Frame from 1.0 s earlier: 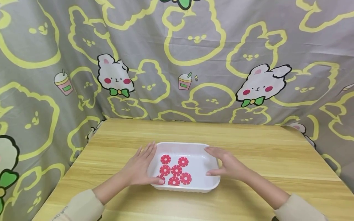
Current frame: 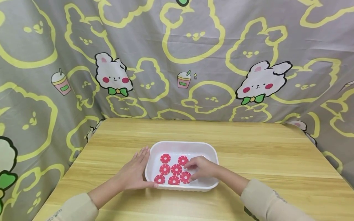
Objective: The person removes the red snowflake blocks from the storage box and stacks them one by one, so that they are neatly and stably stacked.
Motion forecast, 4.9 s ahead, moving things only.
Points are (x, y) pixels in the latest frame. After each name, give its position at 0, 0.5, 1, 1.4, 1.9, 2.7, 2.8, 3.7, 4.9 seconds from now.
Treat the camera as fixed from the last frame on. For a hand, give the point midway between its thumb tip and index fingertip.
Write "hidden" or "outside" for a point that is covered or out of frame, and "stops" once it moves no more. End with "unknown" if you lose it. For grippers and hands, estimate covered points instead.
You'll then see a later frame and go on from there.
red snowflake block: (185, 177) (185, 177) (186, 177) (185, 175) (186, 173) (196, 163) (198, 163) (223, 161) (236, 171)
right hand: (187, 176) (188, 178) (189, 178) (188, 177) (189, 175) (200, 167) (202, 166) (228, 165) (240, 177)

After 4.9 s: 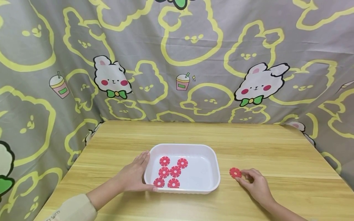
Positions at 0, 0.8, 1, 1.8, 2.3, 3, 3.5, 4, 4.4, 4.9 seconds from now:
right hand: (240, 178) (242, 168) (238, 162) (205, 151) (191, 152) (186, 163) (186, 165) (186, 166) (187, 166) (187, 163)

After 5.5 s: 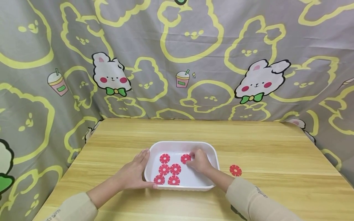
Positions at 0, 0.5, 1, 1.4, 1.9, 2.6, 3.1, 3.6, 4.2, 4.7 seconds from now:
red snowflake block: (186, 159) (187, 156) (192, 153) (202, 149) (217, 150) (231, 160) (234, 167) stops
right hand: (188, 161) (190, 158) (195, 155) (205, 152) (221, 154) (236, 164) (239, 172) (239, 174) (240, 174) (242, 170)

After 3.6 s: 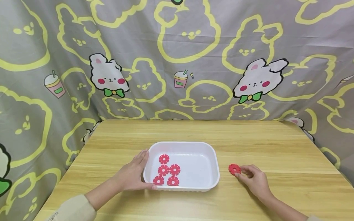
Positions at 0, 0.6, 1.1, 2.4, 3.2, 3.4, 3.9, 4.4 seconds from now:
right hand: (239, 174) (239, 174) (241, 169) (187, 158) (177, 169) stops

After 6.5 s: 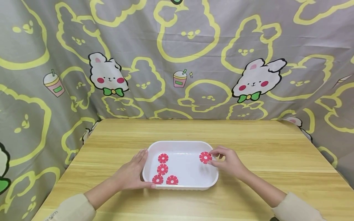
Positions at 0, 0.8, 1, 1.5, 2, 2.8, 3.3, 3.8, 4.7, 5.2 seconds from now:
red snowflake block: (205, 158) (227, 161) (230, 163) (234, 168) stops
right hand: (209, 160) (232, 164) (235, 166) (238, 171) (238, 172) (238, 172) (241, 158) (224, 151) (184, 164) (173, 177)

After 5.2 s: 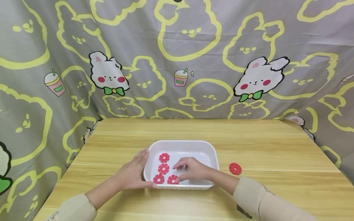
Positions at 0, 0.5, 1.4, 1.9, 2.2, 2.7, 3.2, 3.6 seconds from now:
red snowflake block: (173, 180) (173, 180) (174, 180) (174, 175) (176, 170) (184, 163) (195, 159) (209, 158)
right hand: (174, 177) (175, 182) (175, 181) (176, 176) (178, 172) (187, 164) (199, 162) (213, 161)

